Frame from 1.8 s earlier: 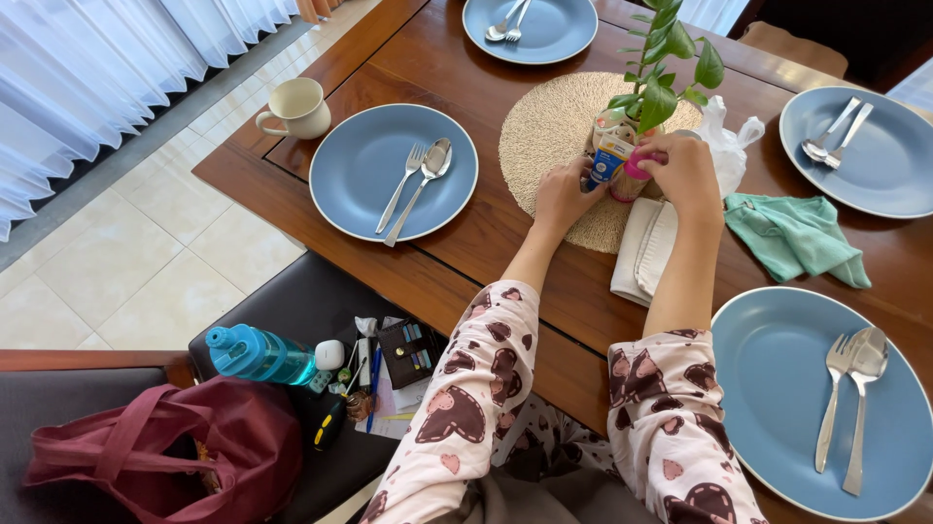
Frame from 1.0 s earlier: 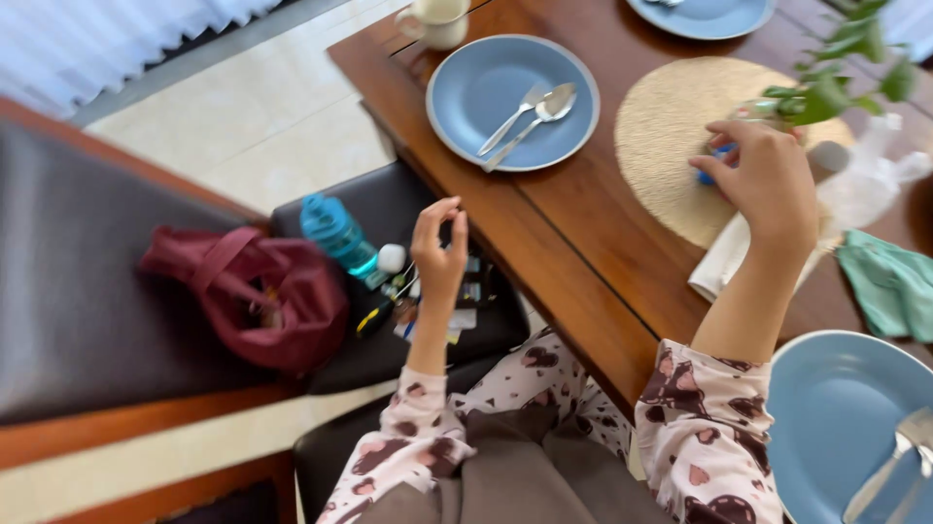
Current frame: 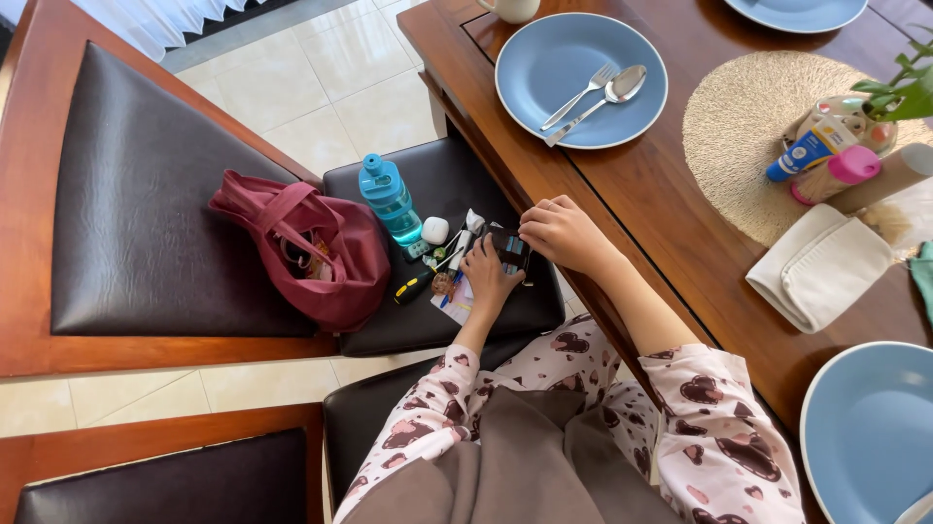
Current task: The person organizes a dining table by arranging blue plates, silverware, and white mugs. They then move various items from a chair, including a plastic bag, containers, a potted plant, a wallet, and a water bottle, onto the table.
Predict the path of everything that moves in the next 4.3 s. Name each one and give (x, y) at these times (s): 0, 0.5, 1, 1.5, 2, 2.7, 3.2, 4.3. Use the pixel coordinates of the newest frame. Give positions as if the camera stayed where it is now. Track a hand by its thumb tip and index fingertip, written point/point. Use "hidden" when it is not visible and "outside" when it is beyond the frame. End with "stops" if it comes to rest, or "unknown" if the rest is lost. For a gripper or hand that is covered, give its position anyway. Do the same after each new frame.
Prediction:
dark brown wallet: (507, 250) (482, 252) (622, 213) (695, 205) (724, 174) (732, 157) (745, 162) (774, 104)
left hand: (523, 273)/(488, 234) (474, 262)/(479, 241) (622, 247)/(612, 166) (688, 245)/(707, 165) (720, 211)/(716, 136) (696, 161)/(712, 119) (737, 204)/(748, 147) (766, 153)/(777, 101)
right hand: (522, 238)/(524, 234) (525, 229)/(521, 214) (684, 220)/(649, 176) (717, 179)/(719, 153) (768, 156)/(792, 169) (768, 194)/(781, 188) (804, 216)/(830, 205) (829, 212)/(837, 213)

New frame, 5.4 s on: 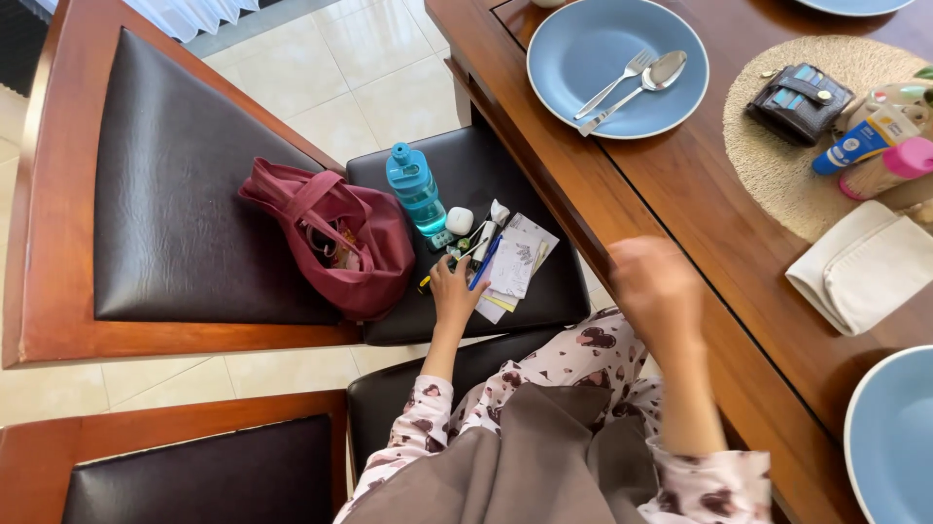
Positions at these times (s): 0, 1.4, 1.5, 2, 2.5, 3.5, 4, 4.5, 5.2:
stack of papers: (515, 262) (523, 237) (531, 249) (647, 215) (760, 159) (848, 188) outside outside outside
left hand: (486, 283)/(467, 258) (480, 273)/(476, 252) (480, 272)/(475, 254) (479, 272)/(469, 254) (485, 274)/(463, 251) (716, 193)/(725, 164) (868, 105)/(861, 71) (903, 146)/(922, 110) (912, 133)/outside
right hand: (627, 256)/(620, 251) (530, 268)/(540, 236) (541, 268)/(552, 236) (667, 241)/(691, 194) (785, 154)/(791, 121) (858, 194)/(859, 158) outside outside outside

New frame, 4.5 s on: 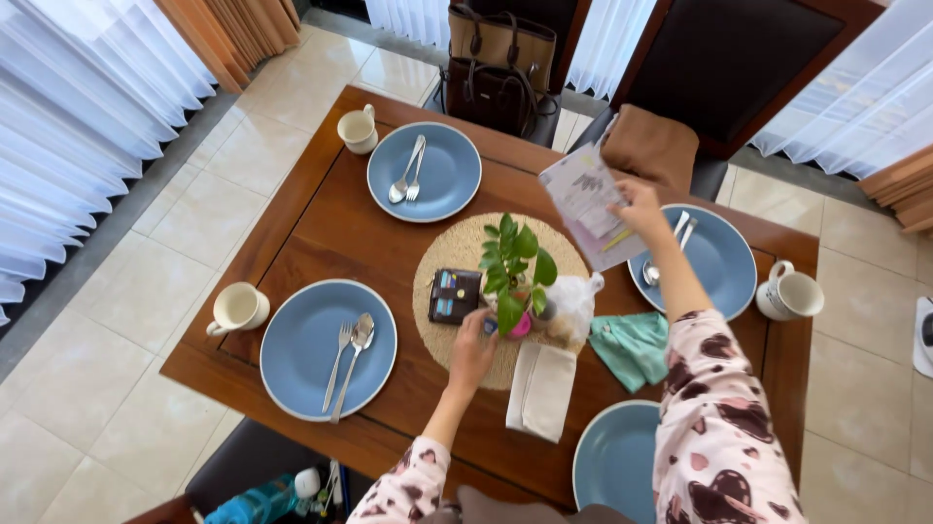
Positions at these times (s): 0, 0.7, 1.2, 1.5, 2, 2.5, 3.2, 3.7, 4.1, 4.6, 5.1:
stack of papers: (592, 205) (522, 234) (492, 256) stops
white earbud case: (308, 482) (308, 482) (308, 482) (308, 482) (308, 482) (300, 478) outside (434, 356) (480, 349) (495, 354) (494, 368)
brown hair clip: (330, 520) (330, 520) (330, 520) (330, 520) (330, 520) (330, 520) (330, 520) (330, 520) (330, 520) outside outside
left hand: (496, 331)/(488, 309) (491, 329)/(482, 301) (393, 389)/(375, 368) outside/(268, 517) outside outside outside outside outside outside outside
right hand: (606, 207)/(606, 190) (537, 253)/(531, 228) (591, 215)/(587, 207) (456, 387)/(448, 384) outside outside/(277, 520) outside (413, 401)/(421, 380) (465, 382)/(475, 361) (485, 379)/(494, 366) (483, 386)/(492, 369)

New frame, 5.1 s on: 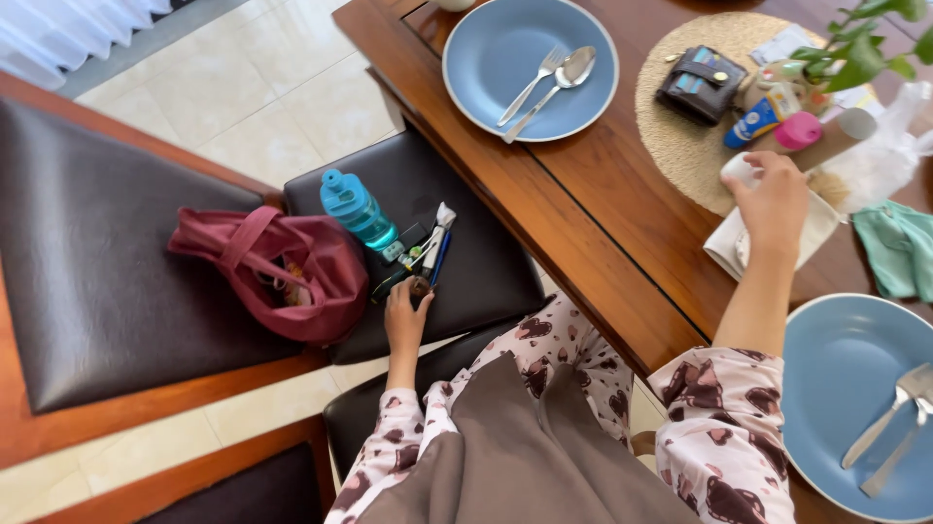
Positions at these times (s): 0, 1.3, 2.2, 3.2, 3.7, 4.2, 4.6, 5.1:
brown hair clip: (418, 288) (593, 173) (709, 143) stops
black and yellow screwdriver: (396, 289) (396, 289) hidden (482, 233) (522, 218) (654, 153) (561, 208) (459, 307)
left hand: (430, 294)/(413, 278) (554, 260)/(519, 201) (413, 282)/(405, 271) (469, 255)/(461, 237) (513, 238)/(510, 217) (426, 265)/(421, 260) (441, 266)/(427, 252) (433, 283)/(454, 277)
right hand: (725, 179)/(749, 163) (608, 174)/(612, 162) (693, 161)/(715, 127) (517, 234)/(511, 212) (525, 249)/(525, 220) (643, 186)/(651, 155) (544, 245)/(541, 218) (449, 299)/(450, 302)

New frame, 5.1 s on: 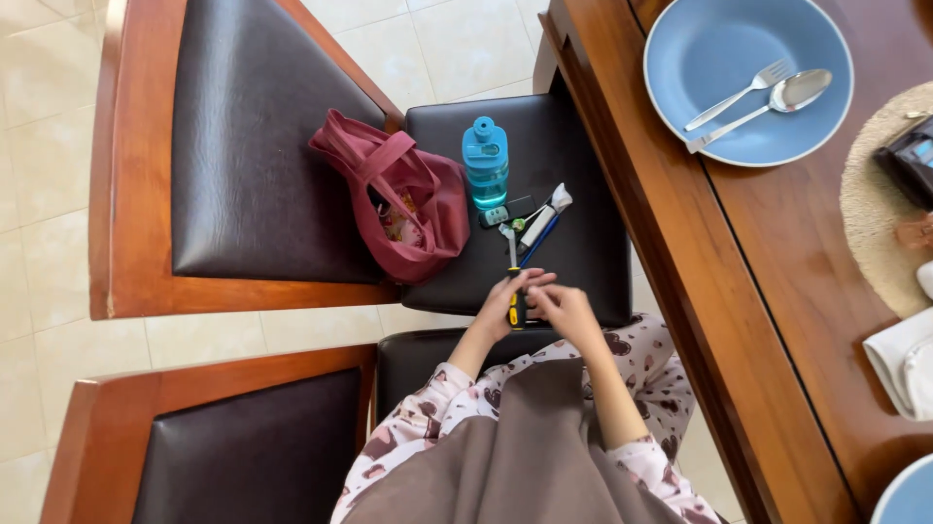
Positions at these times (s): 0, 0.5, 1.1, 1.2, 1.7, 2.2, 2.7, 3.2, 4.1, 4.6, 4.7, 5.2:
black and yellow screwdriver: (516, 295) (470, 296) (492, 284) (482, 286) (471, 304) (497, 293) (480, 300) stops
blue pen: (539, 242) (528, 233) (494, 264) (485, 270) (473, 284) (500, 273) (485, 286) stops
white marker with black ends: (536, 227) (536, 227) (536, 227) (536, 227) (521, 249) (517, 278) (500, 291) stops
small crumpled white tissue: (561, 196) (561, 196) (561, 196) (561, 196) (561, 196) (561, 196) (548, 198) (585, 214) outside (930, 242) (928, 241) (920, 240)
left hand: (521, 271)/(541, 271) (480, 279)/(488, 275) (503, 268)/(510, 264) (495, 271)/(501, 266) (481, 288)/(489, 282) (506, 277)/(511, 267) (492, 288)/(500, 276) (492, 292)/(495, 278) stops
right hand: (533, 292)/(530, 295) (517, 259)/(530, 265) (508, 283)/(508, 280) (521, 262)/(521, 260) (537, 251)/(527, 235) (514, 276)/(519, 268) (541, 220)/(546, 194) (580, 232)/(600, 209) outside (931, 224)/outside (930, 226)/outside (766, 210)/(765, 189)

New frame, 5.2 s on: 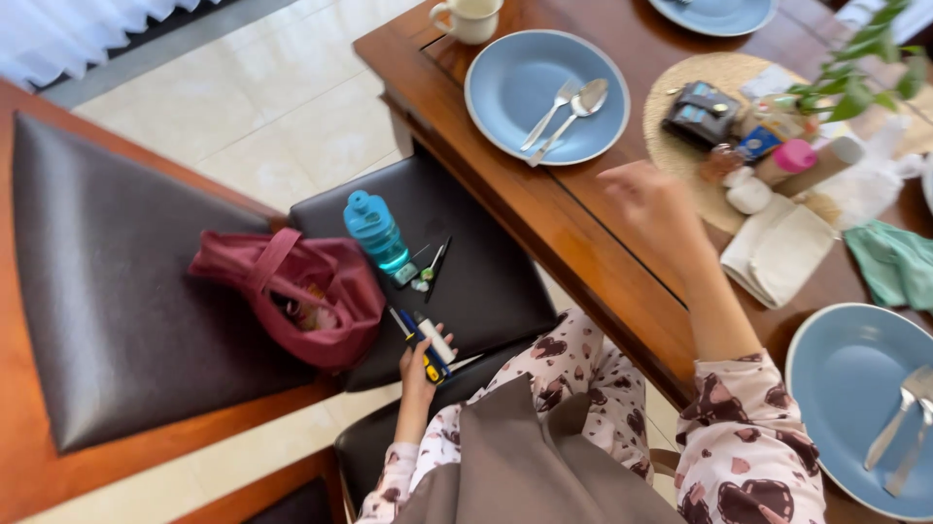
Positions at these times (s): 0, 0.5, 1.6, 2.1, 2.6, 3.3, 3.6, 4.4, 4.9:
black and yellow screwdriver: (423, 357) (417, 361) (442, 337) (445, 340) (422, 346) (421, 350) (427, 349) (402, 383) (431, 330)
blue pen: (418, 336) (413, 342) (442, 321) (434, 312) (399, 311) (404, 314) (417, 310) (392, 336) (426, 273)
white marker with black ends: (436, 339) (427, 345) hidden hidden (434, 332) (435, 339) (444, 340) (422, 373) (459, 321)
black pen with green charm: (432, 272) (431, 267) (454, 306) (452, 316) (423, 322) (425, 329) (434, 327) (406, 357) (425, 304)
small black remote: (413, 266) (413, 266) (413, 266) (413, 266) (413, 266) (444, 292) (452, 327) (426, 355) (455, 294)
turquoise water bottle: (376, 231) (376, 231) (376, 231) (376, 231) (376, 231) (376, 231) (376, 231) (393, 248) (687, 254)
left hand: (428, 340)/(428, 325) (425, 343)/(425, 333) (440, 317)/(447, 315) (443, 320)/(450, 317) (426, 322)/(426, 314) (427, 327)/(427, 317) (438, 328)/(439, 321) (413, 360)/(417, 348) (451, 309)/(453, 292)
right hand: (613, 193)/(605, 178) (435, 285)/(414, 274) (444, 318)/(454, 303) (450, 327)/(447, 303) (428, 307)/(419, 286) (445, 309)/(453, 290) (455, 334)/(451, 309) (388, 274)/(394, 222) (676, 284)/(755, 236)

